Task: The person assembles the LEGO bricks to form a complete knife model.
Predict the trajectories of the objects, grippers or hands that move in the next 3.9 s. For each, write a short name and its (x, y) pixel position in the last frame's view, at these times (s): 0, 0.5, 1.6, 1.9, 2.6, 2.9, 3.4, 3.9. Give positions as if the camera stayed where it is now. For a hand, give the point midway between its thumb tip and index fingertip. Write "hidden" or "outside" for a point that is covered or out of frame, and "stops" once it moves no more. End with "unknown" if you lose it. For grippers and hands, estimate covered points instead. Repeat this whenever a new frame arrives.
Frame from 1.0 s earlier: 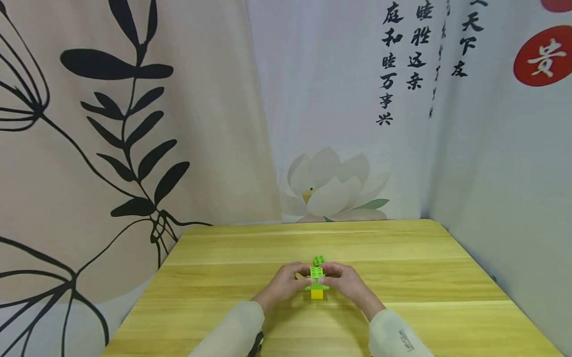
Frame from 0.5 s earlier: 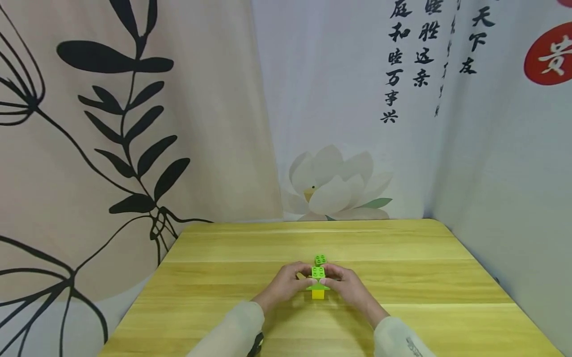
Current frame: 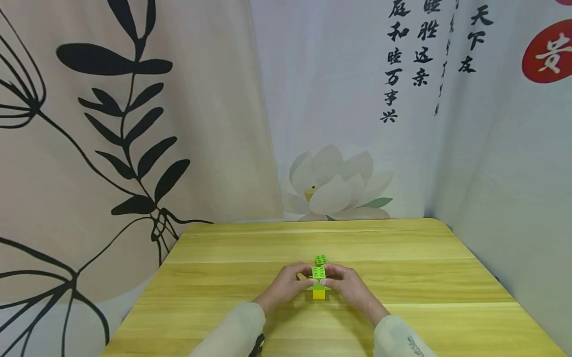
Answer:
left hand: (312, 277) (312, 277) (312, 278) (307, 273) (296, 255) (304, 252) (314, 255) (316, 258)

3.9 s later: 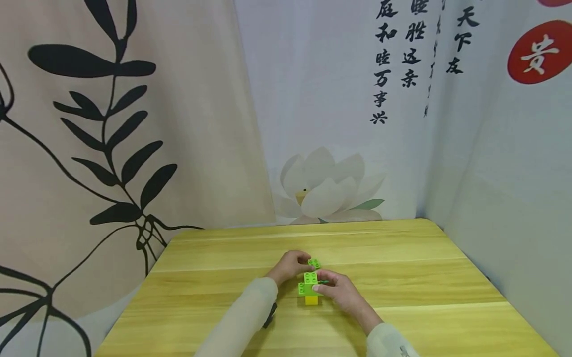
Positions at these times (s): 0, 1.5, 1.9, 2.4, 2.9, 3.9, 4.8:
lime green square LEGO brick: (314, 264) (295, 257) (293, 257) (289, 253) (291, 253) (303, 268) (309, 274)
left hand: (308, 263) (290, 257) (288, 257) (283, 254) (285, 255) (297, 268) (303, 274)

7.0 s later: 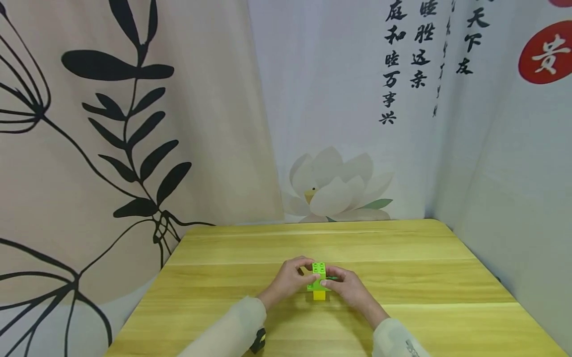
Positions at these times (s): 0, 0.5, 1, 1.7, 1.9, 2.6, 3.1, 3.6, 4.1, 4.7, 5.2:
right hand: (314, 274) (315, 274) (318, 267) (317, 268) (317, 267) (317, 267) (318, 267) (317, 268) (323, 262) (334, 263) (334, 269)

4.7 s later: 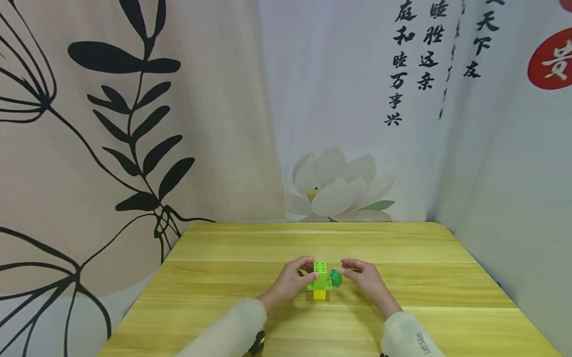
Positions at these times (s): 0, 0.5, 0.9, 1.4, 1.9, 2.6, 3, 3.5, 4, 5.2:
dark green curved LEGO brick: (336, 278) (336, 278) (335, 277) (335, 275) (338, 274) (336, 253) (324, 258) (320, 261) stops
right hand: (336, 264) (335, 270) (333, 272) (330, 276) (333, 273) (332, 252) (319, 256) (314, 261) stops

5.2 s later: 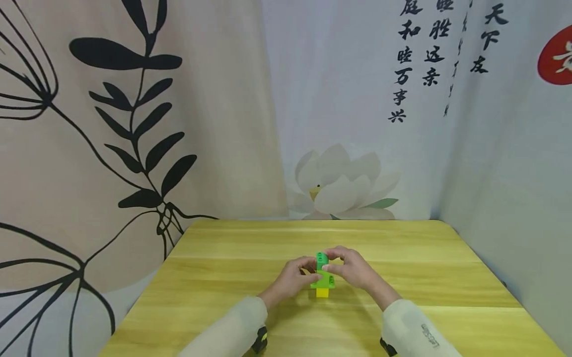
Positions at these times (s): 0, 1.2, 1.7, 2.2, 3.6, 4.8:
left hand: (316, 270) (317, 270) (317, 270) (317, 270) (312, 278) (308, 279)

